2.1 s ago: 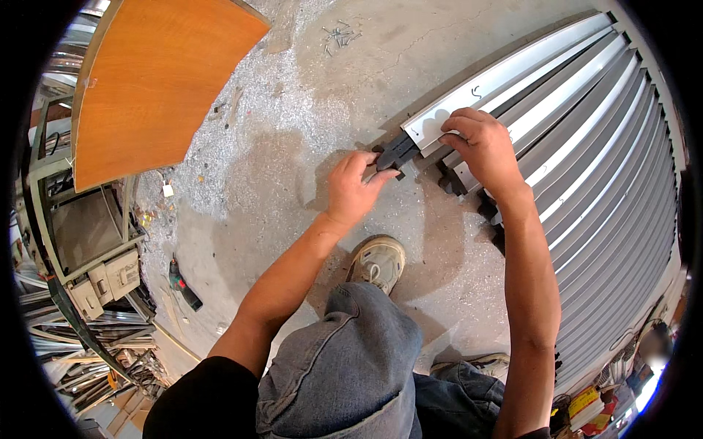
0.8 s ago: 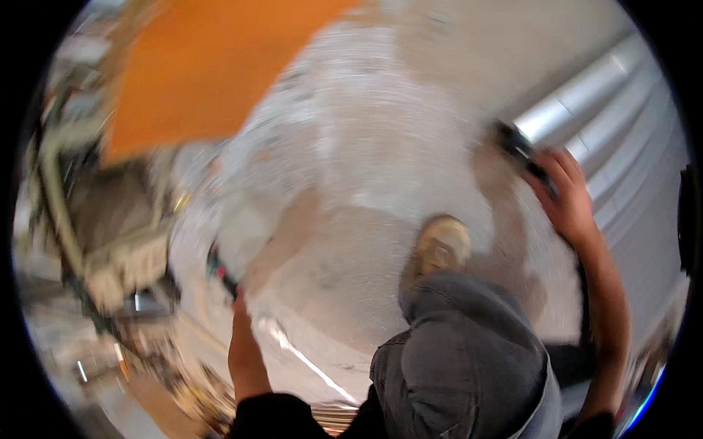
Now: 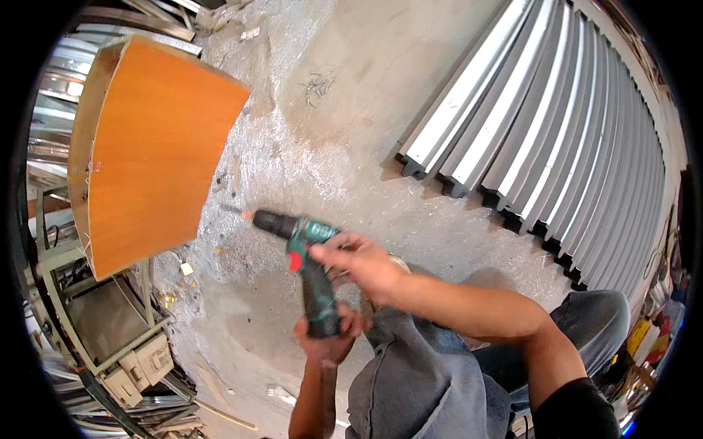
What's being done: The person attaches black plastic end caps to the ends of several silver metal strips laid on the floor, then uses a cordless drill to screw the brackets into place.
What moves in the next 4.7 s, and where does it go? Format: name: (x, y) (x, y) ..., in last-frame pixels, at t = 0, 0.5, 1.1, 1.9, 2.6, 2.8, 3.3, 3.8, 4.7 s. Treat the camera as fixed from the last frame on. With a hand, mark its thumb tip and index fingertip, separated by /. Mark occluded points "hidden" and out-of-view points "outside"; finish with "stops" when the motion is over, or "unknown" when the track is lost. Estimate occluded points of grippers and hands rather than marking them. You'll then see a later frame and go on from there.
green and black cordless drill: (310, 252) (430, 241) (478, 280) (479, 272) stops
bunch of small metal screws: (316, 88) (316, 88) (320, 95) (311, 177) (312, 116) (307, 119) (314, 120) (311, 120) (333, 203)
left hand: (289, 319)/(341, 314) (349, 281)/(343, 279) (328, 96)/(320, 90) (299, 158)/(309, 163) (308, 120)/(302, 118) (310, 125)/(300, 126) (314, 122)/(310, 127) (310, 119)/(309, 127) (333, 187)/(345, 181)
right hand: (308, 260)/(317, 254) (418, 276)/(434, 254) (483, 308)/(497, 292) (343, 115)/(359, 94) (330, 126)/(325, 121) (335, 119)/(331, 111) (339, 112)/(336, 110) (330, 118)/(332, 116) (343, 199)/(338, 187)

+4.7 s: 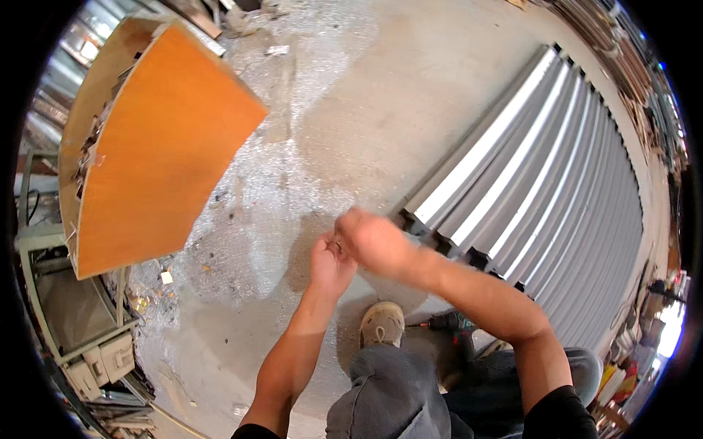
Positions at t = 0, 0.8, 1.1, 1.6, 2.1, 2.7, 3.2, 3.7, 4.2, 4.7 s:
green and black cordless drill: (454, 325) (456, 328) (458, 333) (513, 320) (519, 303) (518, 310) (504, 230) (487, 226) (488, 227) (485, 234)
bunch of small metal screws: (335, 248) (414, 287) (391, 291) (386, 288) (416, 291) (414, 281) (406, 259) (398, 240) (403, 243) (406, 245)
left hand: (333, 228)/(345, 224) (419, 273)/(425, 271) (395, 277)/(401, 274) (397, 290)/(397, 288) (414, 271)/(422, 273) (429, 271)/(435, 281) (401, 236)/(401, 254) (418, 225)/(409, 246) (424, 227)/(417, 250) (425, 231)/(421, 254)
right hand: (344, 244)/(341, 232) (452, 346)/(461, 335) (462, 357)/(468, 328) (498, 357)/(489, 323) (507, 335)/(503, 308) (506, 343)/(506, 317) (500, 268)/(494, 246) (492, 255)/(491, 240) (492, 250)/(481, 226) (491, 247)/(469, 213)

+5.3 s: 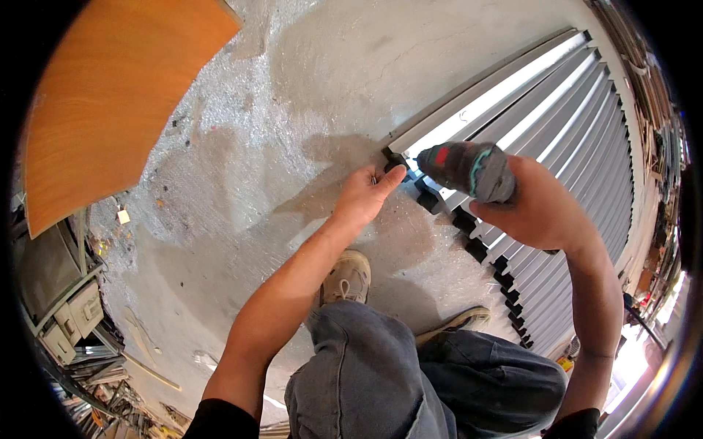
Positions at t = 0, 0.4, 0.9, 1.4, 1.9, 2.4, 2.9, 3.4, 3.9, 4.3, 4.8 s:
green and black cordless drill: (464, 169) (532, 270) (513, 295) (514, 248) (505, 241) (510, 251) (510, 249) (466, 229) (433, 181) (456, 192) (508, 329)
bunch of small metal screws: (373, 179) (399, 245) (417, 253) hidden hidden hidden hidden hidden hidden hidden (425, 274)
left hand: (405, 168)/(387, 187) (407, 224)/(416, 230) (418, 227)/(429, 235) (428, 216)/(425, 232) (432, 206)/(429, 227) (434, 215)/(431, 234) (436, 213)/(431, 234) (394, 220)/(393, 230) (393, 179)/(388, 196) (391, 183)/(391, 197) (437, 261)/(439, 258)
right hand: (480, 209)/(470, 173) (520, 313)/(518, 281) (493, 326)/(495, 287) (507, 279)/(509, 235) (510, 270)/(506, 209) (510, 281)/(511, 214) (506, 278)/(510, 213) (497, 253)/(485, 221) (452, 222)/(453, 206) (471, 233)/(467, 205) (489, 350)/(504, 311)

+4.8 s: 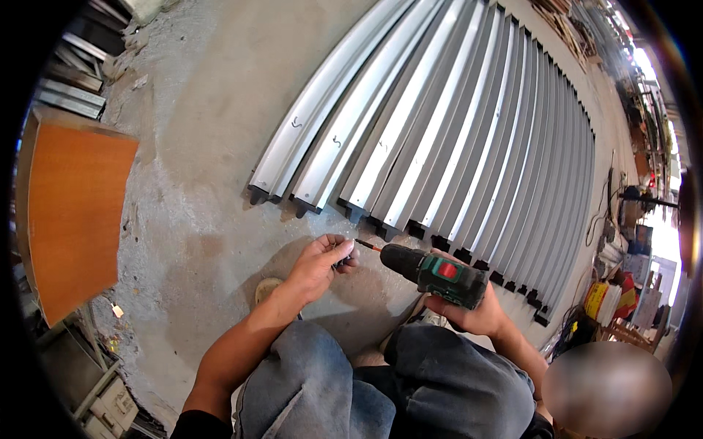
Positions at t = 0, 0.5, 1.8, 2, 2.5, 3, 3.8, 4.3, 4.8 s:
green and black cordless drill: (443, 277) (451, 276) (399, 222) (402, 217) (409, 210) (464, 277) (451, 287) (444, 300) (457, 258)
bunch of small metal screws: (342, 261) (341, 251) hidden hidden hidden (364, 260) (356, 258) (365, 259) hidden
left hand: (345, 244)/(351, 242) (349, 248)/(356, 246) (360, 226)/(361, 246) (364, 227)/(365, 248) (369, 216)/(366, 239) (368, 243)/(373, 245) (356, 236)/(362, 244) (364, 232)/(371, 243) (385, 239)/(385, 255)
right hand: (428, 308)/(429, 260) (437, 305)/(433, 264) (422, 236)/(392, 196) (420, 236)/(390, 193) (424, 245)/(403, 196) (447, 307)/(448, 288) (440, 313)/(435, 289) (440, 322)/(436, 276) (453, 281)/(451, 252)

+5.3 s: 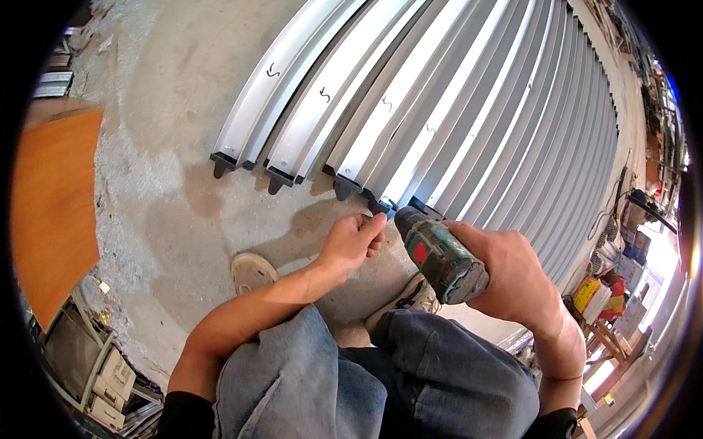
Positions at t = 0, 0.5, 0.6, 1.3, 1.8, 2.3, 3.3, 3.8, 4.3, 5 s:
green and black cordless drill: (442, 258) (445, 246) (447, 245) (455, 238) (475, 293) (485, 303) (495, 261) (499, 263) (492, 264) (476, 237)
bunch of small metal screws: hidden hidden hidden (358, 247) (373, 240) (396, 241) hidden hidden hidden hidden
left hand: (382, 215)/(379, 237) (389, 215)/(383, 236) (390, 212)/(384, 235) (369, 229)/(374, 228) (379, 208)/(383, 220) (403, 211)/(408, 223) (398, 206)/(408, 195) (400, 211)/(406, 203) (410, 210)/(411, 205) (406, 205)/(405, 198)
right hand: (456, 286)/(443, 233) (456, 272)/(440, 228) (459, 271)/(444, 229) (467, 265)/(457, 221) (461, 319)/(467, 285) (464, 324)/(474, 283) (483, 287)/(490, 260) (496, 289)/(497, 245) (491, 286)/(492, 244) (488, 261)/(481, 222)

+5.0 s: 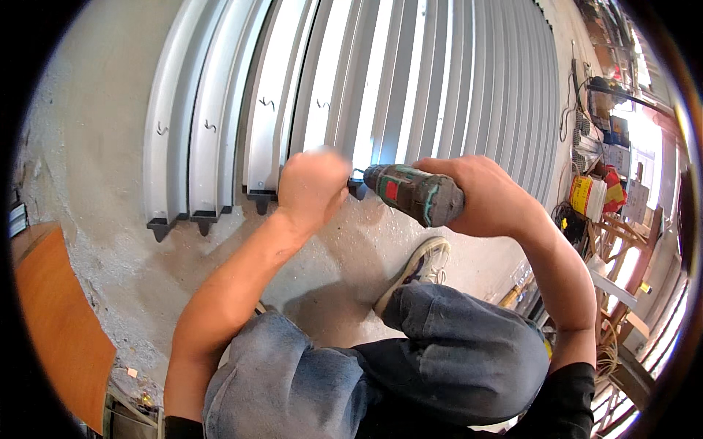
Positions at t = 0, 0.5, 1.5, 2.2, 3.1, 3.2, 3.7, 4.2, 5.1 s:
green and black cordless drill: (415, 193) (478, 209) (493, 225) (494, 228) (470, 213) (466, 215) (454, 209) (458, 204) (510, 252)
bunch of small metal screws: hidden (332, 229) (401, 224) (392, 243) (372, 214) (373, 214) (371, 210) (359, 209) hidden
left hand: (339, 188)/(333, 183) (342, 208)/(348, 206) (410, 221)/(410, 221) (415, 236)/(404, 244) (397, 208)/(376, 215) (398, 209)/(377, 216) (393, 206)/(377, 211) (385, 202)/(365, 215) (433, 216)/(432, 217)
right hand: (439, 212)/(414, 175) (469, 245)/(468, 219) (485, 253)/(477, 241) (489, 250)/(476, 213) (487, 221)/(463, 187) (486, 224)/(461, 187) (477, 211)/(454, 186) (484, 209)/(458, 184) (493, 269)/(488, 257)

